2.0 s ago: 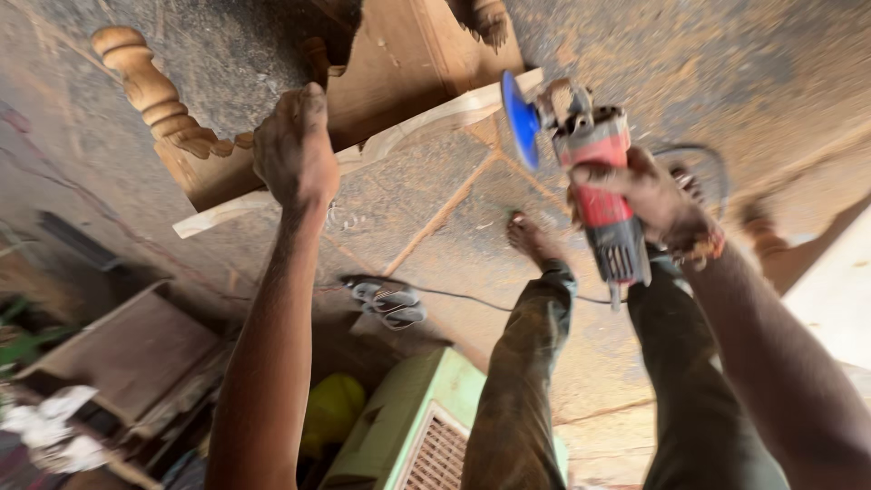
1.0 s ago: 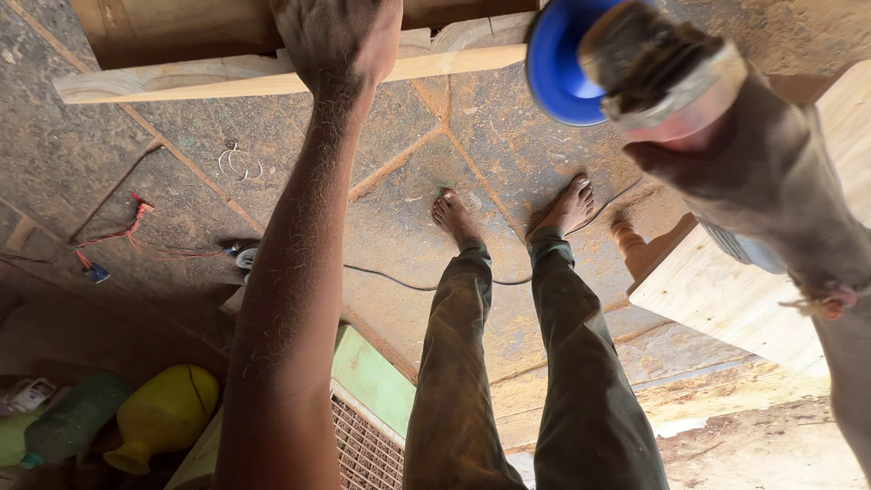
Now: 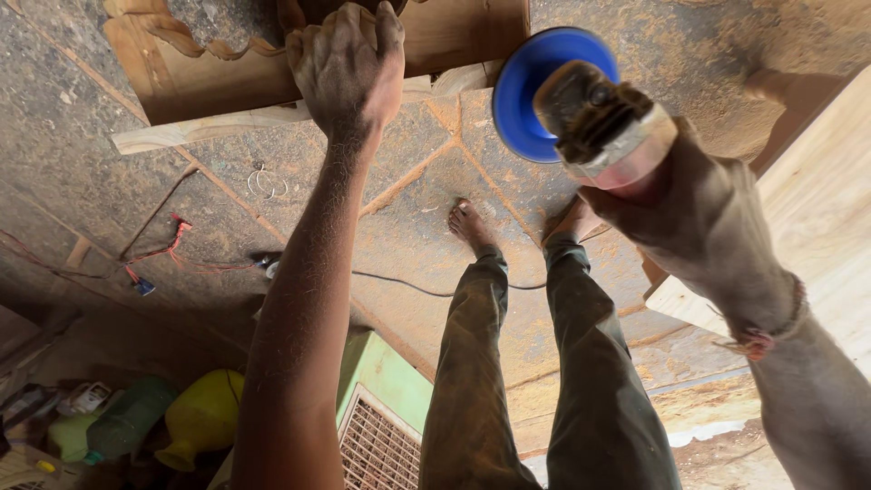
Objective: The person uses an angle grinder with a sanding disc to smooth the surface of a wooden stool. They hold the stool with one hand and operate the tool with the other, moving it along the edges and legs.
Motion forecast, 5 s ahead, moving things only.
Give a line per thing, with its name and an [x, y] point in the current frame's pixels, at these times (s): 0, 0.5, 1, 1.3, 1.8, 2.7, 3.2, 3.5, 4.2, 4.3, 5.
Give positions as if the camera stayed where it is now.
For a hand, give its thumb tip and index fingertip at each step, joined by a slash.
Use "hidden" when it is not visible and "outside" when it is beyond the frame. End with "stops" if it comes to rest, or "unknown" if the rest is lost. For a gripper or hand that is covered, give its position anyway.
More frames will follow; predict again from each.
red angle grinder with blue sanding disc: [623, 147] [691, 168] [672, 147] [663, 179] [657, 208] [672, 226] [703, 277] [694, 302] [733, 325] [736, 324] [742, 356]
carved wooden stool with turned legs: [306, 65] [339, 66] [345, 50] [365, 34] [440, 33] [387, 36] [389, 89] [424, 73] outside outside outside
left hand: [385, 12]/[357, 21] [374, 9]/[358, 19] [368, 6]/[353, 16] [365, 1]/[346, 6] outside [224, 174]/[169, 123] [223, 164]/[216, 138] [239, 153]/[225, 129] [469, 63]/outside [464, 66]/outside [479, 80]/outside
right hand: [604, 197]/[622, 156] [649, 192]/[666, 162] [623, 179]/[648, 146] [648, 193]/[638, 181] [636, 215]/[637, 194] [660, 239]/[653, 218] [689, 281]/[673, 279] [679, 313]/[669, 304] [722, 330]/[715, 311] [723, 330]/[715, 313] [725, 356]/[718, 339]

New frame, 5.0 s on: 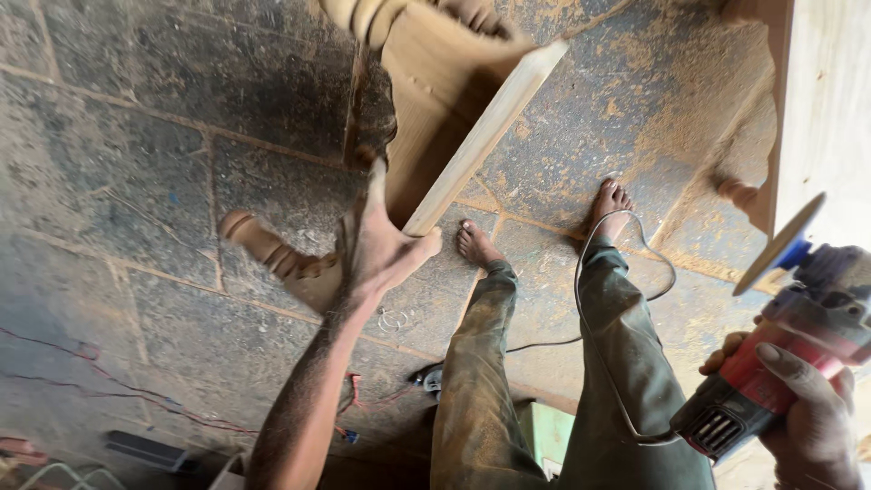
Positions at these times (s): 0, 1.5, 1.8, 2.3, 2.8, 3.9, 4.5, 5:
red angle grinder with blue sanding disc: [789, 347] [738, 309] [625, 295] [349, 352] [422, 339] [543, 290] [563, 299] [592, 262]
carved wooden stool with turned legs: [422, 150] [354, 229] [382, 251] [382, 251] [382, 251] [382, 251] [424, 220] [416, 225]
left hand: [427, 239]/[374, 159] [341, 280]/[278, 257] [387, 385]/[367, 383] [450, 427]/[445, 423] [444, 426]/[439, 422] [369, 391]/[344, 384] [362, 219]/[355, 224] [352, 225]/[355, 235]
right hand: [767, 355]/[760, 335] [703, 344]/[714, 310] [605, 335]/[623, 324] [362, 376]/[359, 344] [425, 368]/[427, 337] [539, 333]/[550, 300] [553, 333]/[567, 303] [580, 302]/[604, 267]

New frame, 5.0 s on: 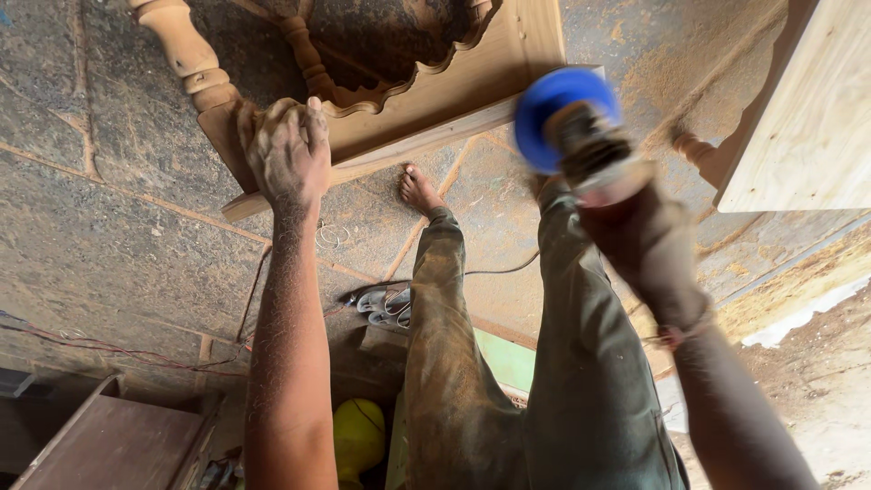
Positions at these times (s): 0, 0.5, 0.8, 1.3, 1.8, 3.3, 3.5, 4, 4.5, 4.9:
red angle grinder with blue sanding disc: [602, 166] [567, 185] [553, 181] [744, 178] [641, 160] [658, 142] [663, 142] [659, 139] [656, 141] [669, 146]
carved wooden stool with turned legs: [395, 109] [396, 104] [396, 105] [391, 110] [380, 102] [356, 106] [359, 106] [349, 116] [357, 109] [362, 107]
left hand: [312, 96]/[311, 117] [302, 98]/[297, 109] [302, 100]/[301, 120] [310, 81]/[301, 68] [396, 39]/[372, 63] [364, 48]/[345, 66] [363, 49]/[346, 69] [369, 53]/[344, 71] [367, 48]/[347, 70] [370, 46]/[350, 65]
right hand: [579, 211]/[613, 171] [559, 232]/[588, 187] [554, 223]/[587, 179] [695, 206]/[732, 166] [623, 202]/[666, 153] [629, 180]/[649, 134] [640, 170]/[633, 149] [633, 184]/[667, 122] [628, 176]/[642, 143] [649, 172]/[639, 151]

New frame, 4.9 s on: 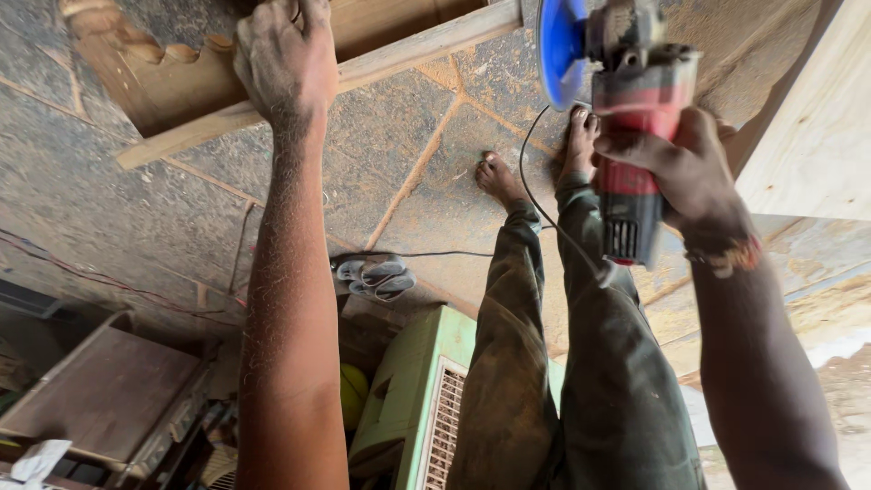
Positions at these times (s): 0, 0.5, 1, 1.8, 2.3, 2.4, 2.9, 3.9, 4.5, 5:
red angle grinder with blue sanding disc: [637, 116] [621, 104] [643, 114] [639, 109] [605, 107] [617, 102] [632, 109] [616, 108] [629, 126] [512, 118]
left hand: outside/[298, 7] outside/[293, 6] outside/[303, 14] outside/[303, 23] outside/[305, 25] outside/[301, 24] outside/[302, 19] outside/[290, 5] outside/[287, 1] outside/[296, 14]
right hand: [610, 144]/[606, 121] [579, 145]/[620, 83] [605, 156]/[608, 145] [613, 148]/[613, 122] [568, 154]/[604, 91] [576, 153]/[607, 97] [609, 139]/[606, 109] [582, 159]/[611, 97] [605, 149]/[598, 123] [537, 176]/[573, 92]

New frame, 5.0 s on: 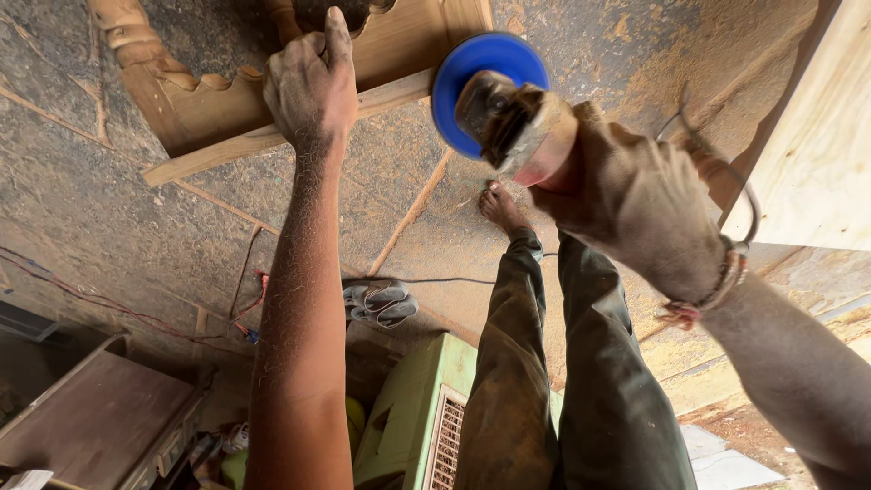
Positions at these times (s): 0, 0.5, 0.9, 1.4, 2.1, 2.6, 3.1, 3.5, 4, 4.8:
red angle grinder with blue sanding disc: [531, 136] [617, 115] [617, 137] [554, 138] [660, 117] [616, 126] [651, 135] [613, 122] [633, 140] [639, 135]
carved wooden stool with turned legs: [316, 79] [319, 75] [335, 69] [319, 81] [320, 80] [325, 75] [327, 72] [328, 77] [346, 69] [357, 63]
left hand: [337, 12]/[328, 45] [328, 14]/[332, 66] [336, 13]/[331, 44] [331, 19]/[329, 56] [334, 18]/[325, 43] [331, 13]/[332, 60] [328, 17]/[330, 65] [326, 19]/[330, 69] [326, 10]/[332, 56] [322, 9]/[316, 45]
right hand: [555, 191]/[590, 112] [592, 163]/[606, 120] [609, 143]/[598, 133] [548, 186]/[581, 132] [631, 164]/[667, 113] [587, 167]/[631, 104] [625, 160]/[625, 137] [588, 168]/[626, 101] [617, 149]/[606, 140] [633, 137]/[611, 120]

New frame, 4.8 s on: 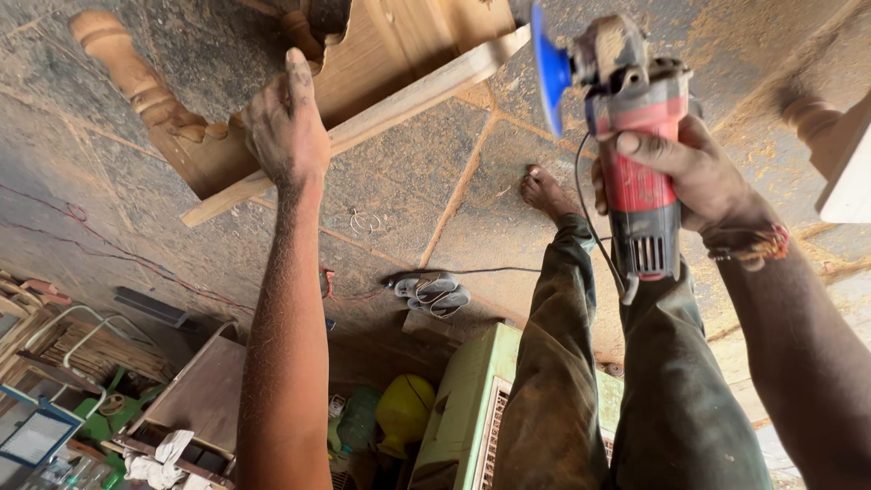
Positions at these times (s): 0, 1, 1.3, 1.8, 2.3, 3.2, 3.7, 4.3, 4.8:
red angle grinder with blue sanding disc: [637, 143] [614, 127] [622, 86] [638, 171] [633, 160] [291, 225] [279, 232] [455, 216] [639, 165]
carved wooden stool with turned legs: [340, 95] [374, 59] [382, 54] [350, 88] [342, 130] stops
left hand: [295, 54]/[303, 81] [305, 57]/[294, 81] [300, 47]/[303, 87] [326, 62]/[324, 82] [289, 154]/[272, 135] [441, 309]/[457, 297] [384, 293]/[403, 259] [455, 309]/[512, 247] [619, 278]/[649, 255]
right hand: [626, 149]/[609, 125] [606, 144]/[584, 134] [611, 95]/[595, 91] [628, 194]/[619, 158] [602, 210]/[634, 138] [310, 257]/[303, 215] [296, 260]/[291, 218] [444, 258]/[471, 210] [602, 211]/[656, 151]

